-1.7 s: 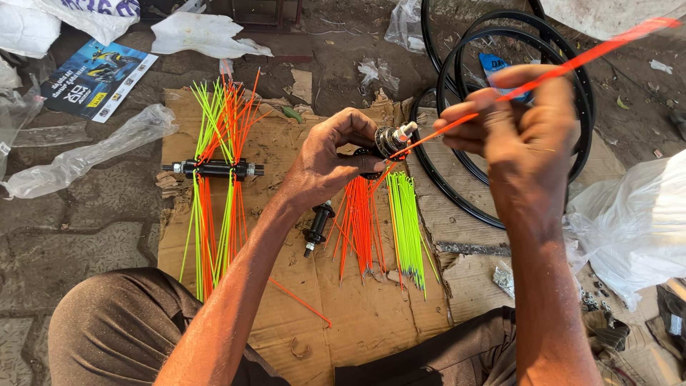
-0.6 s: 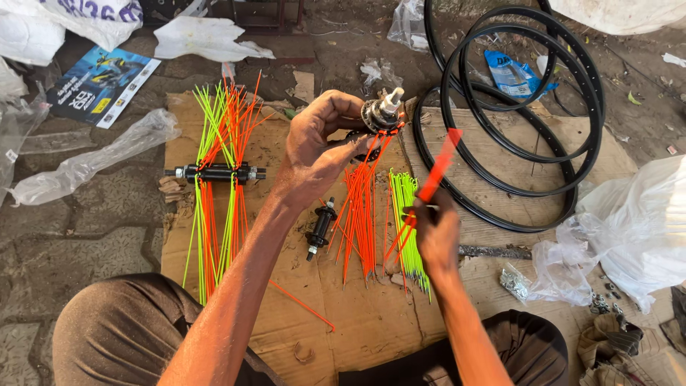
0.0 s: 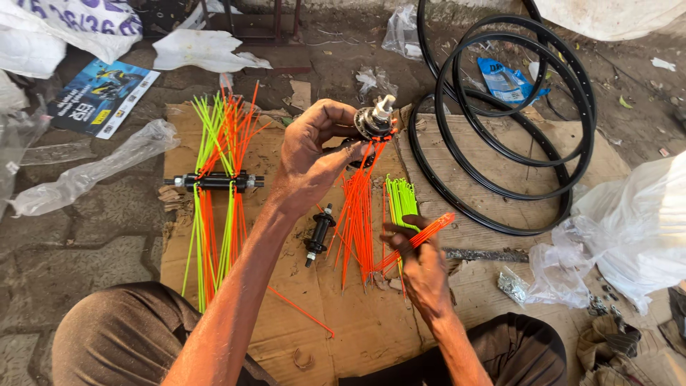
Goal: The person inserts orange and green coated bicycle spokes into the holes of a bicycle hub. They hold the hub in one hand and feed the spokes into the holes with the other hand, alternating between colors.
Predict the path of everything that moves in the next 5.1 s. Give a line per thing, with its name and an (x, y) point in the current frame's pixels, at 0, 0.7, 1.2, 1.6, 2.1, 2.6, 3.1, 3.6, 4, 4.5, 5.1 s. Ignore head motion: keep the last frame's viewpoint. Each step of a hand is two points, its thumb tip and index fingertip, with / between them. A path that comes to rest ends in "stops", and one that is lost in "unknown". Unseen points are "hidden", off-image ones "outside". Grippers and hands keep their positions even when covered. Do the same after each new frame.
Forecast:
bunch of orange spokes: (413, 242) (526, 125) (512, 123) (462, 122) (510, 121) (530, 107) (496, 110) (523, 106) (536, 106) (527, 106) (531, 111)
left hand: (372, 148)/(361, 122) (371, 149)/(359, 124) (372, 151)/(362, 127) (371, 151)/(362, 127) (368, 145)/(361, 123) (366, 148)/(367, 120) (368, 147)/(374, 121) (361, 143)/(373, 119) (360, 142)/(373, 118) (355, 155)/(376, 120) (332, 173)/(380, 123)
right hand: (399, 236)/(403, 223) (472, 129)/(494, 108) (462, 127)/(483, 109) (440, 148)/(443, 130) (462, 116)/(474, 107) (471, 108)/(479, 101) (435, 138)/(441, 122) (480, 111)/(503, 87) (495, 108)/(520, 88) (470, 117)/(478, 102) (475, 115)/(484, 105)

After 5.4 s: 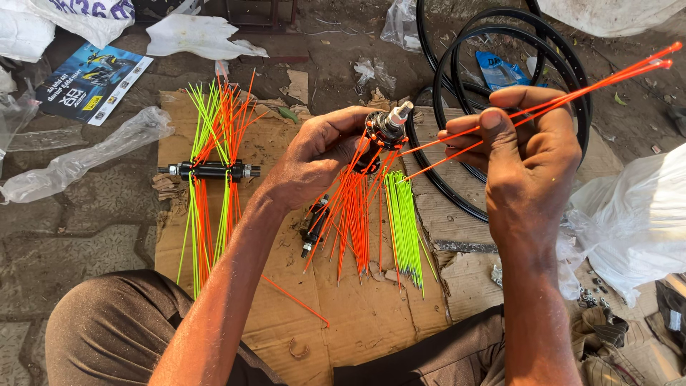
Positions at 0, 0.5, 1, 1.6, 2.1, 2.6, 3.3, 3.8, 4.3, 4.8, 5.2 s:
black bicycle hub with silver axle: (383, 133) (393, 129) (403, 142) (372, 128) (362, 140) (369, 137) (366, 133) (373, 139) (373, 140) (376, 140) (378, 145)
bunch of orange spokes: (538, 110) (445, 159) hidden hidden hidden hidden hidden hidden hidden hidden hidden
bunch of neon green spokes: hidden hidden hidden hidden hidden (447, 220) (458, 208) (522, 128) (454, 135) (570, 101) (569, 95)
left hand: (370, 150)/(387, 120) (364, 149)/(399, 115) (383, 154)/(414, 120) (373, 156)/(364, 134) (366, 163)/(376, 129) (364, 160)/(380, 128) (365, 156)/(377, 133) (371, 156)/(382, 140) (368, 157)/(383, 138) (371, 154)/(385, 148) (369, 161)/(386, 146)
right hand: (490, 108)/(498, 97) (416, 167)/(412, 164) (382, 182)/(354, 179) (420, 229)/(424, 206) (405, 218)/(420, 219) (448, 209)/(447, 208) (440, 211)/(434, 205) (479, 130)/(496, 114) (451, 158)/(445, 144) (548, 88)/(568, 85) (535, 95)/(554, 88)

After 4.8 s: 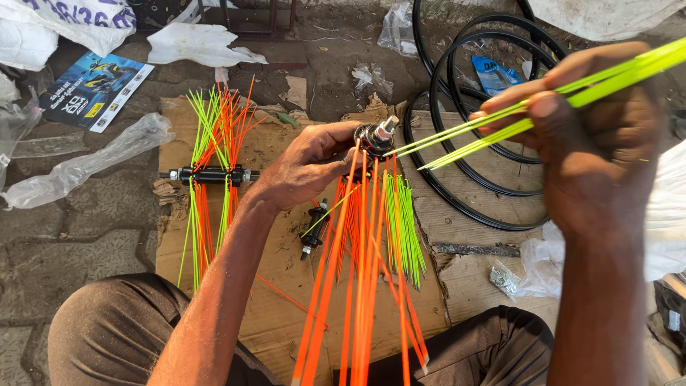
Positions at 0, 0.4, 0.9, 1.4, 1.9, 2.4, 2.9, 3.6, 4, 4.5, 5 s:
black bicycle hub with silver axle: (372, 142) (375, 146) (377, 152) (380, 158) (383, 164) (365, 132) (369, 133) (377, 138) (380, 141) (371, 124) (376, 128)
bunch of neon green spokes: (557, 101) (557, 95) (556, 99) (549, 89) (488, 105) (557, 111) (549, 102) (556, 104) (529, 105) (542, 115) (497, 132)
left hand: (367, 155)/(381, 149) (365, 162)/(382, 148) (368, 165)/(383, 154) (373, 171)/(386, 161) (384, 179)/(388, 171) (367, 154)/(366, 125) (368, 152)/(373, 128) (371, 158)/(375, 132) (376, 162)/(377, 135) (370, 148)/(366, 121) (375, 151)/(373, 124)
right hand: (537, 88)/(555, 86) (524, 95)/(542, 89) (508, 105)/(528, 88) (502, 101)/(517, 86) (459, 153)/(442, 135) (546, 95)/(575, 66) (516, 100)/(537, 84) (523, 94)/(529, 92) (472, 120)/(472, 109) (505, 117)/(524, 104) (449, 136)/(467, 127)

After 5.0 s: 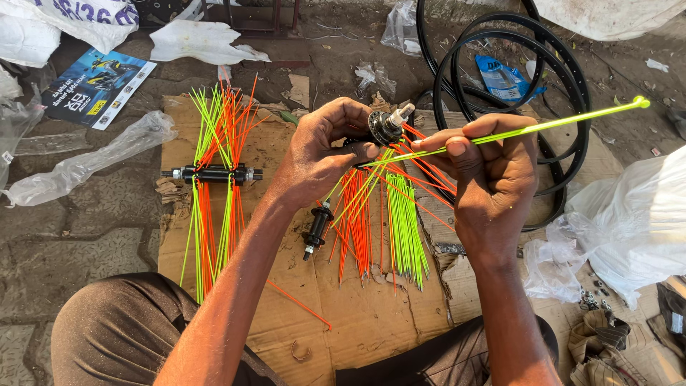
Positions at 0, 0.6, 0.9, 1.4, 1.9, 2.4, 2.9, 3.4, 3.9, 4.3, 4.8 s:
bunch of neon green spokes: (504, 135) (496, 140) (489, 138) hidden hidden hidden hidden hidden hidden hidden hidden
bunch of neon green spokes: hidden hidden hidden hidden hidden (447, 207) (572, 160) (541, 147) (500, 138) (577, 146) (555, 139)
left hand: (379, 153)/(377, 126) (381, 154)/(372, 127) (380, 157)/(371, 130) (374, 157)/(373, 131) (362, 140)/(350, 123) (364, 138)/(346, 121) (365, 141)/(347, 126) (368, 143)/(352, 128) (372, 145)/(355, 128) (370, 146)/(349, 124) (382, 155)/(356, 128)
right hand: (454, 138)/(473, 129) (453, 140)/(468, 132) (442, 139)/(455, 130) (474, 152)/(465, 143) (419, 223)/(422, 216) (449, 220)/(445, 216) (536, 149)/(555, 137) (493, 136)/(521, 126) (449, 156)/(459, 140) (586, 117)/(591, 114) (545, 113)/(573, 108)

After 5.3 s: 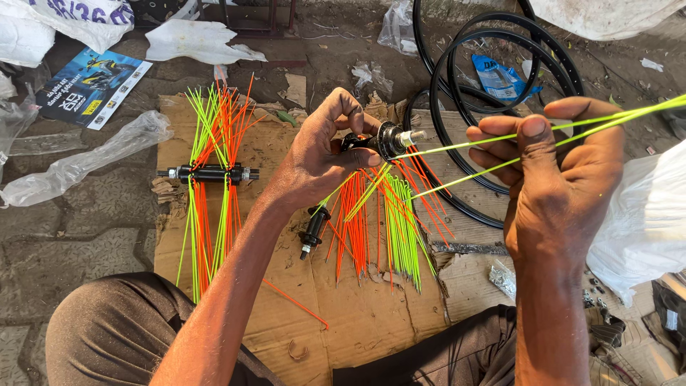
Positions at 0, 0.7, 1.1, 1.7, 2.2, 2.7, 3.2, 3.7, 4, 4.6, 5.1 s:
black bicycle hub with silver axle: (383, 142) (381, 132) (381, 129) (382, 131) (405, 161) (400, 154) (405, 164) (397, 152) (417, 183) (401, 252) (342, 176)
bunch of neon green spokes: (549, 136) (548, 139) (522, 146) (494, 145) hidden hidden hidden hidden hidden hidden hidden
left hand: (382, 157)/(356, 129) (377, 152)/(351, 123) (377, 147)/(353, 124) (373, 146)/(351, 124) (391, 170)/(402, 145) (372, 166)/(400, 144) (372, 176)/(402, 154) (386, 160)/(397, 137) (415, 196)/(432, 172) (444, 198)/(447, 209) (332, 107)/(329, 107)
right hand: (535, 113)/(559, 105) (566, 109)/(597, 109) (513, 127)/(539, 129) (462, 139)/(478, 126) (509, 145)/(429, 131) (393, 190)/(377, 173) (396, 183)/(404, 163) (417, 210)/(353, 211) (371, 230)/(368, 219) (414, 151)/(436, 125) (359, 211)/(375, 197)

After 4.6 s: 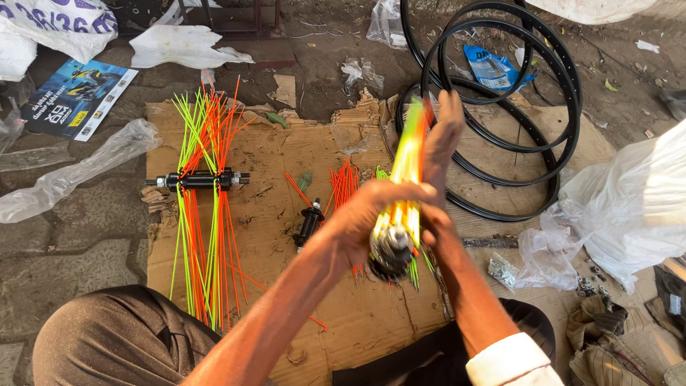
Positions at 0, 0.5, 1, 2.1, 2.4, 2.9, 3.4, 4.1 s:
black bicycle hub with silver axle: (390, 249) (324, 175) (337, 177) (344, 177) (345, 179) (349, 179) (349, 179) (349, 168)
bunch of orange spokes: hidden hidden hidden (530, 151) (506, 151) (516, 153) (502, 160) (516, 146)
left hand: (428, 192)/(434, 203) (308, 106)/(306, 105) (296, 99)/(308, 106) (308, 96)/(320, 108) (307, 96)/(322, 107) (307, 101)/(313, 104) (304, 98)/(311, 105) (290, 100)/(305, 107)
right hand: (399, 145)/(420, 118) (353, 208)/(367, 193) (352, 206)/(366, 191) (485, 156)/(505, 131) (458, 155)/(475, 138) (459, 156)/(473, 144) (450, 159)/(458, 147) (459, 154)/(485, 136)

